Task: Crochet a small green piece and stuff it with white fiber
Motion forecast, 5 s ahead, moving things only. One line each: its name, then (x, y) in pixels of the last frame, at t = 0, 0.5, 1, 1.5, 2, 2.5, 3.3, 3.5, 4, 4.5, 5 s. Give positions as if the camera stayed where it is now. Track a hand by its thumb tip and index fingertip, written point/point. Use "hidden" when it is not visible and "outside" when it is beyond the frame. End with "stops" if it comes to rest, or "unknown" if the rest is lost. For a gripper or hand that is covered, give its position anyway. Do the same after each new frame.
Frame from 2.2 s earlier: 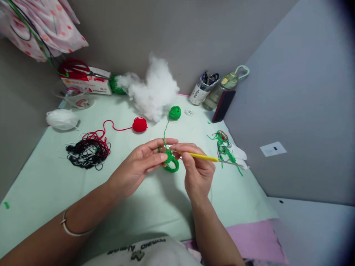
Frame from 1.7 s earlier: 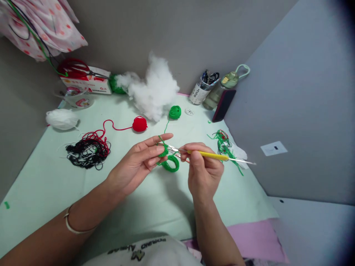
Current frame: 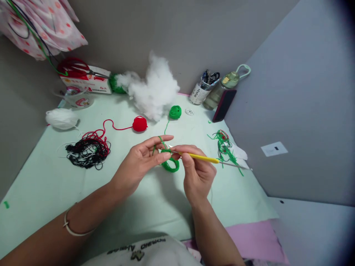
yellow-handled crochet hook: (205, 159) (202, 156) (212, 159) (216, 156) (210, 164) (206, 149) (215, 154) (214, 153) (208, 151) (210, 164) (206, 154)
right hand: (180, 153)/(172, 150) (183, 151)/(175, 151) (189, 155)/(178, 152) (196, 152)/(187, 150) (186, 156)/(180, 151) (194, 146)/(186, 147) (199, 150)/(190, 149) (197, 149)/(189, 148) (192, 148)/(183, 148) (187, 158)/(177, 154) (190, 151)/(180, 150)

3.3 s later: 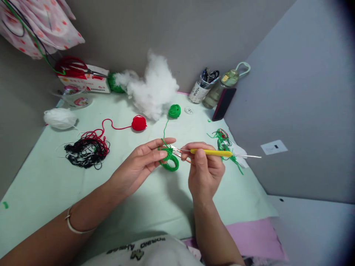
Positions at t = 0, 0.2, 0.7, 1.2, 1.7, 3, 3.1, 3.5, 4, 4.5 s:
yellow-handled crochet hook: (215, 153) (214, 152) (207, 150) (210, 163) (206, 153) (186, 180) (181, 184) (205, 158) (201, 154) (207, 161)
left hand: (169, 150)/(175, 139) (170, 151)/(176, 141) (172, 154)/(173, 132) (170, 154)/(169, 133) (172, 152)/(176, 138) (170, 154)/(170, 135) (172, 152)/(175, 139) (173, 153)/(174, 136) (172, 150)/(174, 137) (168, 151)/(170, 139)
right hand: (199, 149)/(190, 148) (197, 148)/(188, 147) (192, 147)/(183, 147) (187, 157)/(176, 153) (189, 149)/(180, 149) (171, 163)/(163, 156) (172, 161)/(164, 154) (182, 152)/(174, 149) (184, 149)/(176, 149) (187, 155)/(177, 151)

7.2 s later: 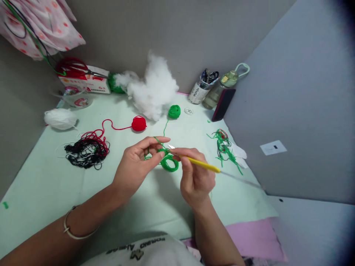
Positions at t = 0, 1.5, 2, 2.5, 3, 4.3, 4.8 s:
yellow-handled crochet hook: (205, 166) (202, 160) (202, 155) (209, 152) (178, 183) (204, 147) (174, 184)
right hand: (182, 158)/(172, 152) (179, 154)/(171, 149) (183, 149)/(176, 148) (192, 149)/(183, 150) (171, 161)/(163, 156) (192, 146)/(183, 147) (171, 161)/(162, 154)

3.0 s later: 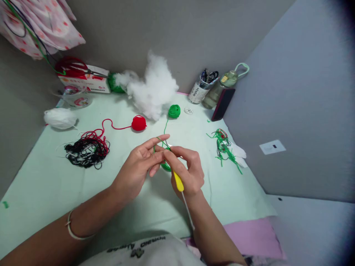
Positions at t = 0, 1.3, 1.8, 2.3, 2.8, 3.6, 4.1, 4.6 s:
yellow-handled crochet hook: (179, 183) (205, 147) (175, 184) (202, 157) (199, 151) (195, 163) (206, 149) (193, 169)
right hand: (172, 160)/(163, 155) (192, 145)/(183, 146) (171, 160)/(163, 154) (181, 151)/(173, 151) (182, 149)/(174, 148) (174, 154)/(167, 149) (186, 148)/(178, 147) (177, 153)/(171, 149)

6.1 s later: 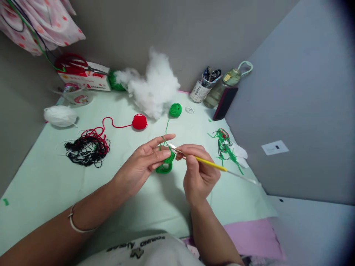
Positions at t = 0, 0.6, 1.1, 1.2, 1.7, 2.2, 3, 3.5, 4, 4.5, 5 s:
yellow-handled crochet hook: (211, 164) (203, 154) (209, 146) (210, 147) (201, 176) (180, 188) (213, 157) (205, 147) (178, 186) (206, 157) (199, 154)
green crochet piece: (165, 162) (165, 164) (162, 164) (162, 164) (159, 163) (160, 167) (159, 163) (159, 165) (157, 167) stops
left hand: (175, 150)/(176, 137) (175, 152)/(177, 135) (169, 152)/(174, 139) (168, 152)/(173, 138) (167, 152)/(171, 134) (172, 151)/(173, 135) (169, 148)/(174, 138) (169, 148)/(175, 140) (170, 150)/(171, 135) stops
right hand: (187, 154)/(180, 151) (183, 148)/(177, 147) (194, 145)/(185, 147) (194, 146)/(184, 148) (178, 161)/(170, 157) (172, 160)/(162, 155) (187, 150)/(180, 148) (191, 145)/(183, 147) (171, 160)/(161, 155) (180, 153)/(171, 149) (182, 149)/(174, 149)

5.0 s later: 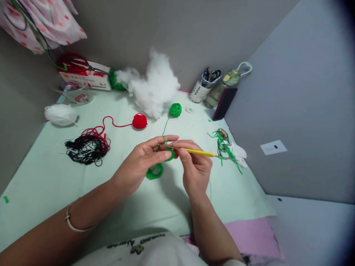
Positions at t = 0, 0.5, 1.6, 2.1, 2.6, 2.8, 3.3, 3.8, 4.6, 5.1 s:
yellow-handled crochet hook: (200, 152) (211, 152) (213, 151) (210, 147) (185, 179) (212, 152) (213, 161) (206, 145) (204, 155) (212, 151)
right hand: (183, 148)/(175, 147) (191, 150)/(180, 148) (191, 147)/(183, 145) (193, 146)/(184, 147) (174, 157)/(166, 152) (193, 148)/(183, 147) (187, 152)/(179, 148) (193, 143)/(183, 145) (185, 149)/(176, 149) (192, 147)/(184, 146)

